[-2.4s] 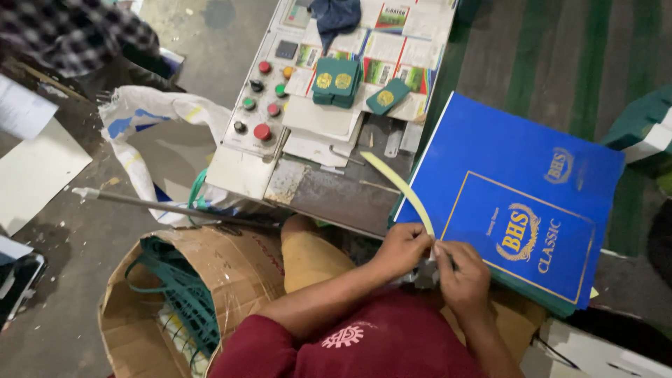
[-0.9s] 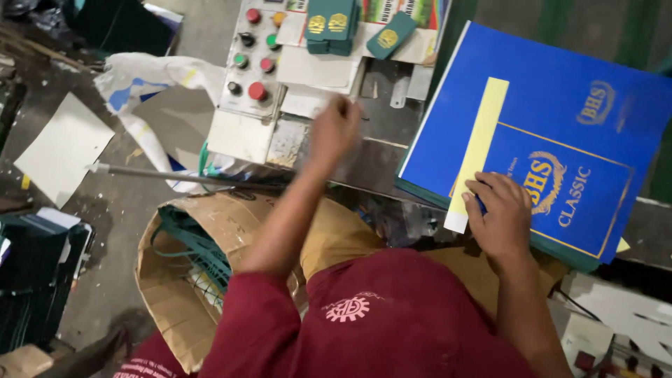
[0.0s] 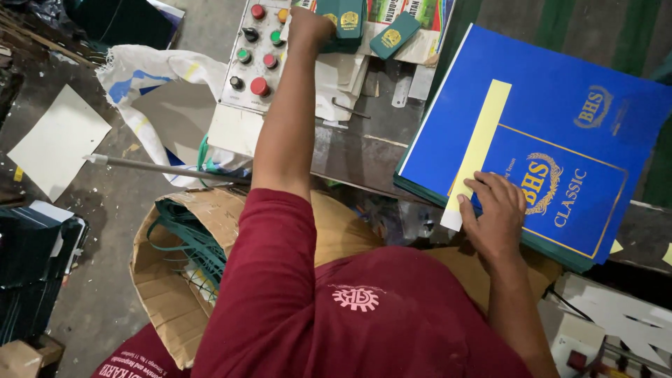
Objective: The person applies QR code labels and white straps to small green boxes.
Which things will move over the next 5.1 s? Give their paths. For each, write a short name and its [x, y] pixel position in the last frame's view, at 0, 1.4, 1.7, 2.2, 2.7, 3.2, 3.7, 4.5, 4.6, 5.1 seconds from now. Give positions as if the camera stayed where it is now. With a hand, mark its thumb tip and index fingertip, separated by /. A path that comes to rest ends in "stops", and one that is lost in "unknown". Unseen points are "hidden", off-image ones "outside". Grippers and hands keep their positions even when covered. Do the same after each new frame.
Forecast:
stack of green QR tags: [326, 23] [335, 56] [462, 157] [473, 167] [476, 169] [478, 167] [478, 165] [440, 209] [439, 212] [422, 212]
left hand: [326, 27]/[295, 13] [340, 77]/[328, 55] [447, 175]/[456, 139] [455, 190]/[460, 138] [455, 181]/[454, 141] [455, 180]/[449, 142] [450, 178]/[449, 147] [416, 153]/[433, 187] [419, 155]/[432, 192] [425, 158]/[431, 198]
right hand: [462, 198]/[468, 182] [467, 197]/[479, 179] [482, 193]/[523, 162] [466, 192]/[502, 157] [482, 188]/[508, 161] [486, 188]/[519, 158] [492, 188]/[516, 161] [442, 230]/[454, 198] [442, 228]/[453, 201] [439, 226]/[445, 206]

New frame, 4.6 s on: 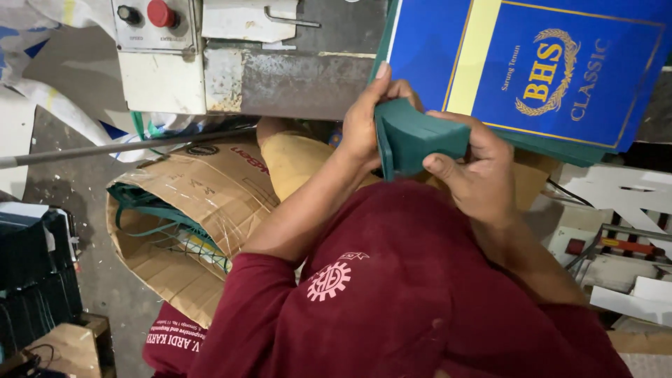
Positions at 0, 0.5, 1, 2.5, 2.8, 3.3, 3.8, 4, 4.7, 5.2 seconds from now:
stack of green QR tags: [418, 136] [398, 142] [391, 143] [378, 149] [376, 150] [411, 135] [472, 118] [502, 116] [517, 96] [465, 102]
left hand: [381, 65]/[407, 111] [389, 67]/[407, 120] [389, 73]/[405, 125] [383, 70]/[397, 134] [382, 69]/[396, 134] [361, 73]/[400, 108] [435, 192]/[418, 103] [471, 226]/[454, 145] [477, 229]/[484, 174] [440, 119]/[424, 44]
right hand: [424, 158]/[433, 119] [420, 158]/[423, 129] [423, 158]/[421, 136] [442, 159]/[435, 149] [445, 154]/[433, 149] [423, 181]/[436, 115] [467, 144]/[512, 106] [486, 149]/[539, 104] [521, 121]/[551, 79] [474, 130]/[503, 79]

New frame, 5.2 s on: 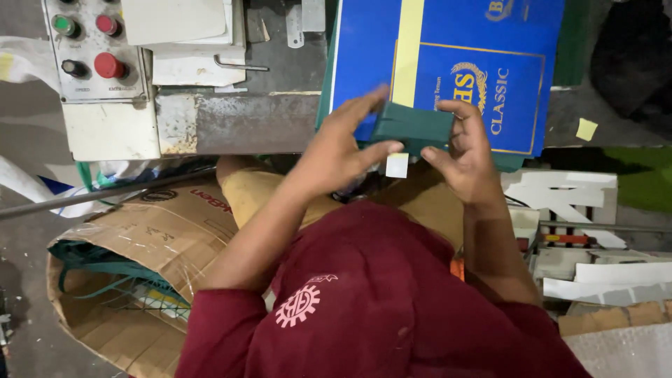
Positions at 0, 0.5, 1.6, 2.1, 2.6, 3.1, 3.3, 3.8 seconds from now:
stack of green QR tags: [415, 126] [411, 97] [426, 105] [420, 93] [423, 92] [420, 92] [422, 89] [425, 87]
left hand: [396, 142]/[375, 79] [388, 118]/[369, 70] [391, 103]/[386, 83] [389, 110]/[388, 70] [390, 105]/[379, 72] [395, 87]/[370, 67] [397, 85]/[370, 61] [397, 85]/[383, 43]
right hand: [425, 149]/[442, 105] [410, 118]/[442, 71] [452, 123]/[465, 86] [421, 114]/[436, 75] [429, 109]/[446, 69] [428, 97]/[433, 78] [428, 95]/[435, 71] [421, 120]/[449, 52]

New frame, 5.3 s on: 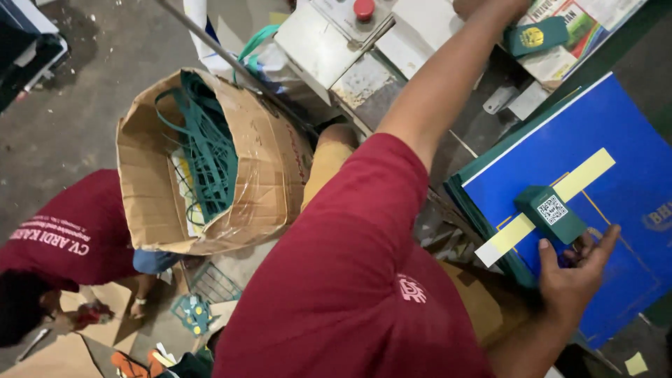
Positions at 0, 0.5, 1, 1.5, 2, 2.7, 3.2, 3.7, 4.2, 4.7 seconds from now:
stack of green QR tags: hidden hidden [434, 55] [417, 121] [435, 147] [445, 142] [442, 139] [446, 146] [408, 175] [364, 212]
right hand: [542, 242]/[614, 233] [547, 237]/[610, 223] [628, 296]/outside [412, 153]/[445, 108] [427, 158]/[451, 123] [441, 161]/[464, 129] [442, 159]/[471, 129] [437, 167]/[466, 139] [429, 187]/[446, 158] [383, 224]/[367, 216]

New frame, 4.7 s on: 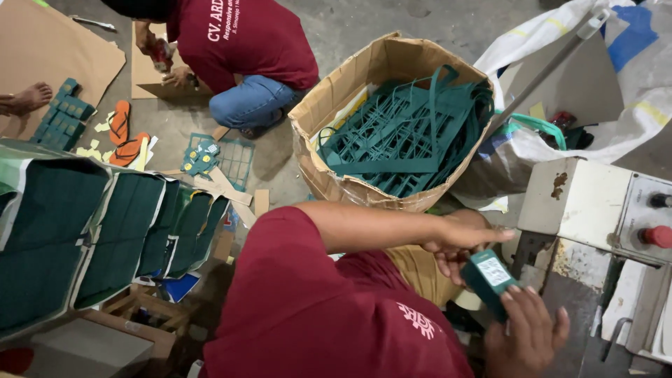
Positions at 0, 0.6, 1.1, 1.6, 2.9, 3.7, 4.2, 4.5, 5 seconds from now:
stack of green QR tags: [491, 281] [503, 281] [488, 270] [494, 270] [523, 291] [526, 286] [525, 272] [507, 272] [540, 273]
left hand: [508, 232]/[477, 275] [507, 236]/[487, 258] [489, 231]/[484, 246] [510, 227]/[503, 257] [543, 250]/[523, 260] [529, 228]/[519, 254] [512, 227]/[512, 249] [507, 230]/[499, 240] [530, 267]/[555, 251]
right hand: [507, 311]/[511, 297] [543, 323]/[563, 306] [526, 291]/[523, 276] [537, 303]/[528, 283] [543, 316]/[538, 294] [561, 328]/[559, 298] [551, 305]/[549, 291] [534, 303]/[551, 285] [534, 289]/[561, 287]

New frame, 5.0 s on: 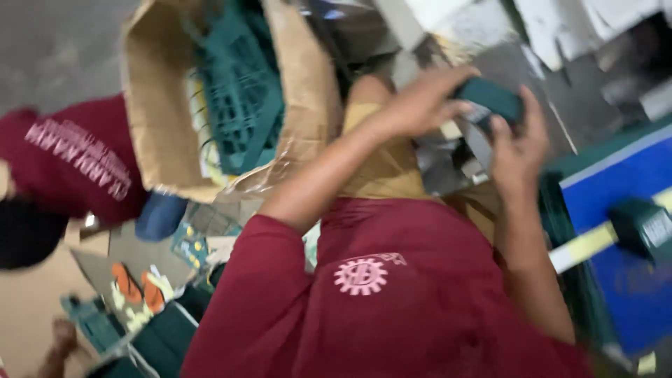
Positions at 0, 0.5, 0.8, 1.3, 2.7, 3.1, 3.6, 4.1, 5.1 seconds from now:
stack of green QR tags: [644, 229] [644, 229] [644, 229] [644, 229] [644, 229] [644, 229] [644, 229] [644, 229] [618, 204]
stack of green QR tags: [488, 102] [482, 77] [478, 82] [455, 140] [659, 217] [656, 206] [662, 206] [653, 216] [591, 222]
left hand: [470, 108]/[477, 71] [460, 93]/[467, 46] [454, 92]/[462, 52] [449, 130]/[458, 94] [671, 209]/[636, 175] [668, 205]/[640, 158] [670, 204]/[642, 158] [658, 208]/[649, 155] [559, 218]/[637, 165]
right hand: [499, 120]/[524, 91] [482, 106]/[530, 73] [486, 111]/[528, 79] [459, 170]/[475, 146] outside outside/[640, 229] outside/[661, 210] [668, 233]/outside [565, 226]/[662, 218]

